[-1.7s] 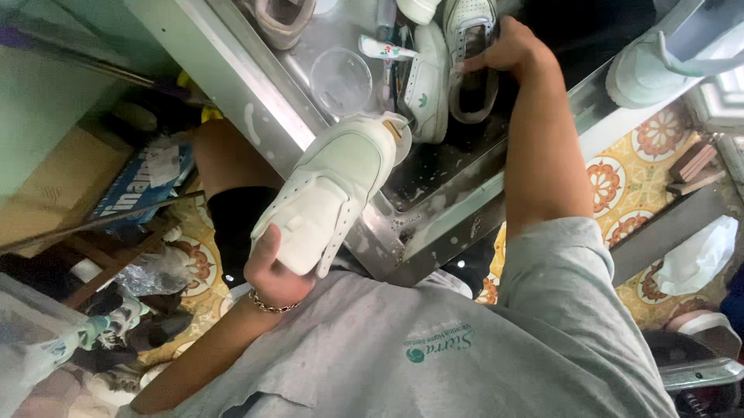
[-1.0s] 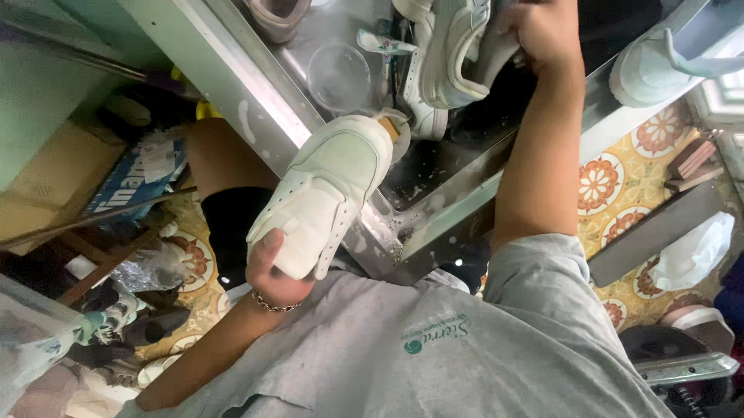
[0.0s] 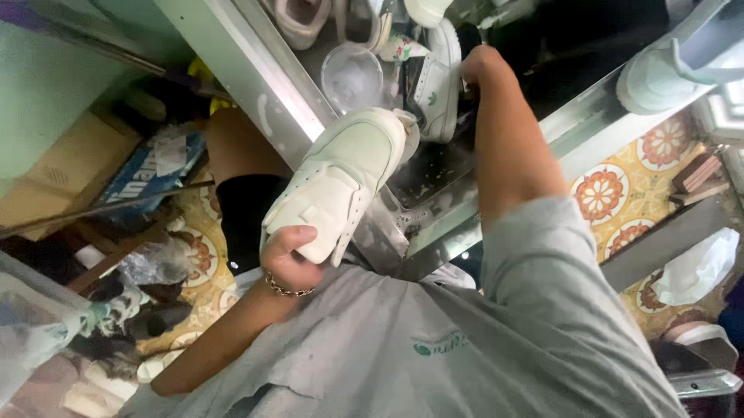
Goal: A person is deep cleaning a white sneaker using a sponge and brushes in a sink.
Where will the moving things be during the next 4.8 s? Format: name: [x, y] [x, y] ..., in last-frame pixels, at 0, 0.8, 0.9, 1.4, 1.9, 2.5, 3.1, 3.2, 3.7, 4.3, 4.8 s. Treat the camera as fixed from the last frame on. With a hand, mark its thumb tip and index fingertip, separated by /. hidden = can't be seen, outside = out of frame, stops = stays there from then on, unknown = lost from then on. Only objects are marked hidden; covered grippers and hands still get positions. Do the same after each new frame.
white sneaker with tan heel tab: [337, 183] [336, 196] [336, 200] [355, 169] [364, 167] [356, 173] [363, 176] [360, 176] [372, 179] [381, 146] [382, 154]
black scrubbing brush: [468, 49] [477, 79] [478, 84] [488, 120] [426, 178] [446, 162] [440, 174] [440, 166] [381, 232] [344, 227] [385, 221]
left hand: [305, 229]/[317, 195] [336, 243]/[328, 193] [329, 241]/[337, 180] [395, 215]/[397, 212] [418, 232]/[407, 214] [424, 243]/[411, 215] [424, 254]/[407, 221] [420, 255]/[405, 220] [421, 257]/[404, 227] [401, 223]/[406, 217] [414, 242]/[406, 223]
right hand: [469, 68]/[472, 76] [417, 147]/[411, 135] [426, 150]/[418, 137] [495, 166]/[506, 139] [458, 207]/[464, 214] [463, 197]/[462, 206] [462, 208]/[457, 217] [461, 202]/[455, 211] [422, 236]/[426, 249] [403, 240]/[404, 247] [413, 231]/[418, 242]

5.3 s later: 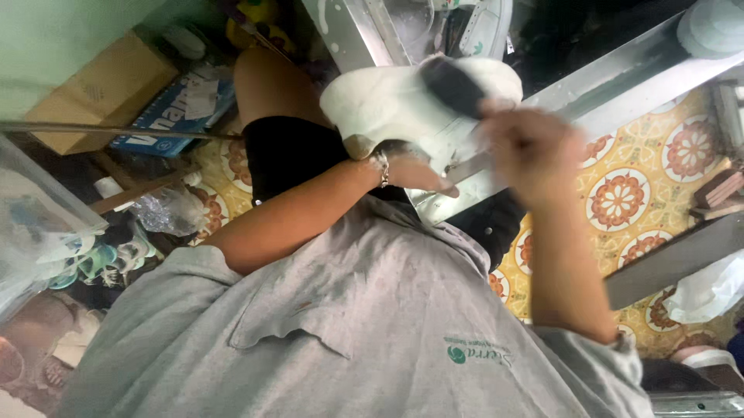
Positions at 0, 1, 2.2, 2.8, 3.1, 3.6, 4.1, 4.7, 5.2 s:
white sneaker with tan heel tab: [413, 104] [409, 107] [413, 105] [428, 117] [428, 113] [430, 117] [440, 110] stops
black scrubbing brush: [456, 88] [512, 90] [459, 105] [451, 108] [450, 115] [460, 120] [430, 143] [469, 98] [528, 80]
left hand: [427, 164]/[431, 165] [455, 191]/[445, 178] [436, 180]/[428, 183] [416, 121]/[427, 113] [411, 107]/[424, 95] [401, 89]/[449, 93] [394, 94]/[417, 119] [430, 97]/[455, 88] [415, 104]/[438, 91]
right hand: [483, 131]/[473, 138] [512, 137]/[508, 146] [499, 142]/[496, 151] [484, 141]/[480, 152] [477, 146]/[475, 154] [474, 157]/[475, 165] [467, 156]/[471, 166] [503, 132]/[501, 140] [524, 132]/[515, 137]

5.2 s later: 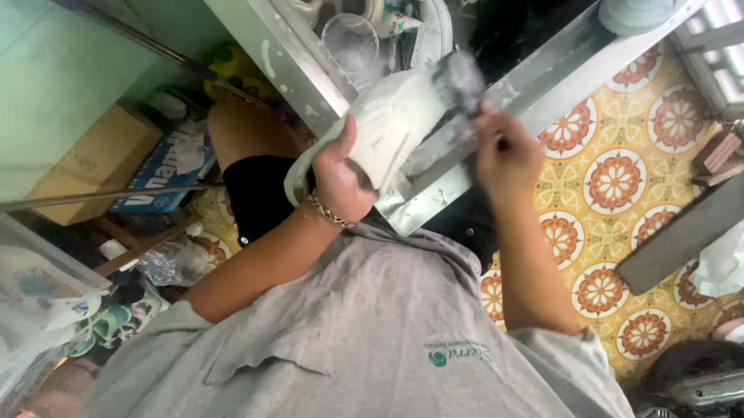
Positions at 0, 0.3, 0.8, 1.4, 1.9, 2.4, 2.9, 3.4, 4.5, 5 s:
white sneaker with tan heel tab: [381, 128] [377, 131] [393, 117] [377, 111] [370, 109] [375, 110] [375, 113] [371, 113] [370, 109] [374, 116]
black scrubbing brush: [463, 84] [439, 98] [407, 111] [421, 75] [371, 125] [370, 125] [369, 170] [379, 132] [355, 178] [413, 98]
left hand: [358, 123]/[380, 108] [353, 118]/[380, 98] [327, 98]/[380, 85] [265, 68]/[369, 55] [256, 60]/[275, 42] [274, 48]/[328, 27] [287, 46]/[339, 24] [294, 47]/[334, 31] [283, 49]/[333, 32] [301, 51]/[324, 18]
right hand: [470, 131]/[464, 137] [458, 137]/[453, 143] [452, 135]/[447, 147] [448, 119]/[438, 126] [409, 142]/[410, 159] [414, 151]/[412, 163] [409, 177]/[413, 191] [421, 163]/[424, 169] [410, 176]/[410, 168] [423, 146]/[430, 152]

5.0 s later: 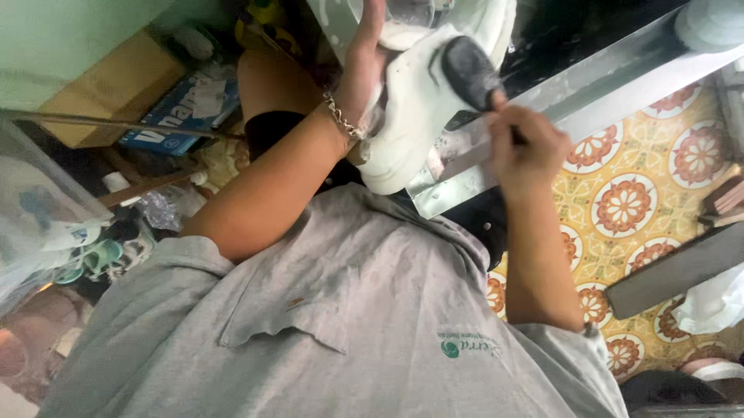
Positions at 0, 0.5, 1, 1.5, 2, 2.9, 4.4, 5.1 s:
white sneaker with tan heel tab: [424, 87] [424, 93] [423, 98] [418, 99] [419, 103] [424, 105] stops
black scrubbing brush: [472, 74] [468, 84] [506, 93] [504, 95] [501, 96] [498, 98] stops
left hand: outside [409, 151]/[410, 113] [399, 98]/[393, 121] [398, 106]/[420, 112] [392, 112]/[382, 124] [395, 112]/[389, 125] [397, 117]/[369, 126] [389, 125]/[373, 129]
right hand: [472, 127]/[477, 134] [479, 129]/[482, 116] [496, 143]/[509, 122] [495, 148]/[505, 134] [490, 147]/[501, 133] stops

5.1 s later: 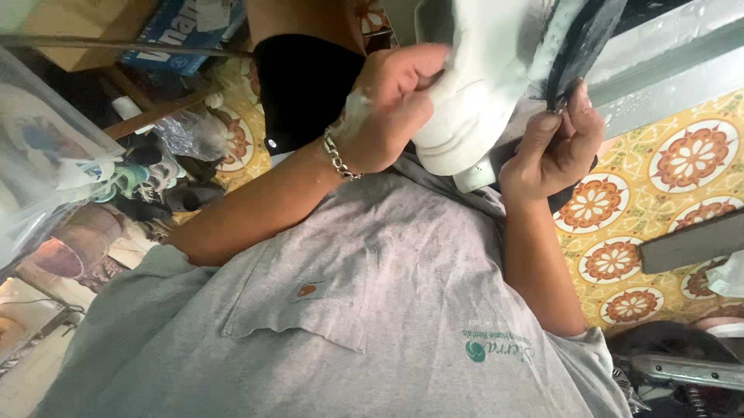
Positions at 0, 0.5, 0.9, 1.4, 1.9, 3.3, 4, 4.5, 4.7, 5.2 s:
white sneaker with tan heel tab: [482, 75] [509, 61] [520, 45] [531, 32] outside outside outside outside outside outside
black scrubbing brush: [579, 49] [526, 72] [463, 107] [578, 85] [557, 67] outside outside outside outside outside
left hand: [428, 96]/[405, 102] [479, 146]/[489, 65] [471, 142]/[479, 46] [506, 128]/[519, 76] [523, 99]/[523, 26] [582, 7]/outside outside outside outside outside
right hand: [553, 120]/[581, 105] [553, 116]/[566, 124] [527, 128]/[528, 131] [589, 141]/[580, 158] [610, 134]/[586, 151] outside/[616, 26] outside outside outside outside

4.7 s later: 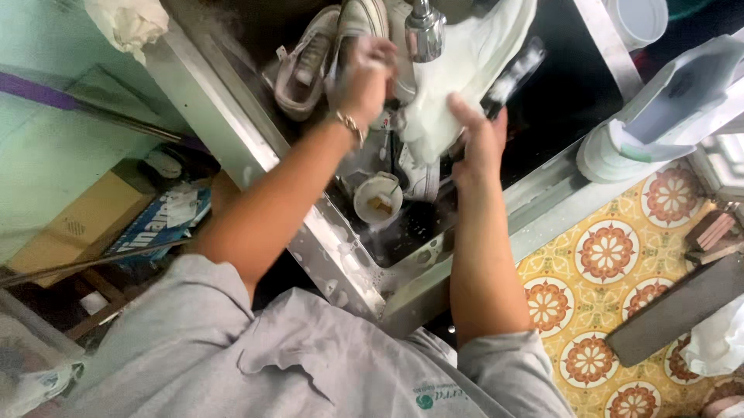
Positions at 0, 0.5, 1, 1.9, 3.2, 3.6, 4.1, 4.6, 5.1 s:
white sneaker with tan heel tab: [459, 75] [478, 65] [474, 70] [449, 74] [483, 78] [477, 74] [424, 147] [359, 139] [361, 128]
black scrubbing brush: [514, 77] [533, 70] [535, 66] [512, 60] hidden hidden hidden [432, 167] [369, 187]
left hand: [375, 62]/[388, 43] [455, 84]/[433, 97] [445, 51]/[427, 83] unknown
right hand: [450, 104]/[477, 89] [466, 93]/[517, 106] [471, 85]/[523, 101] [469, 80]/[479, 89] [521, 80]/[499, 56] [502, 95]/[486, 64] [425, 182]/[418, 164] [428, 194]/[454, 165] [366, 202]/[392, 190]

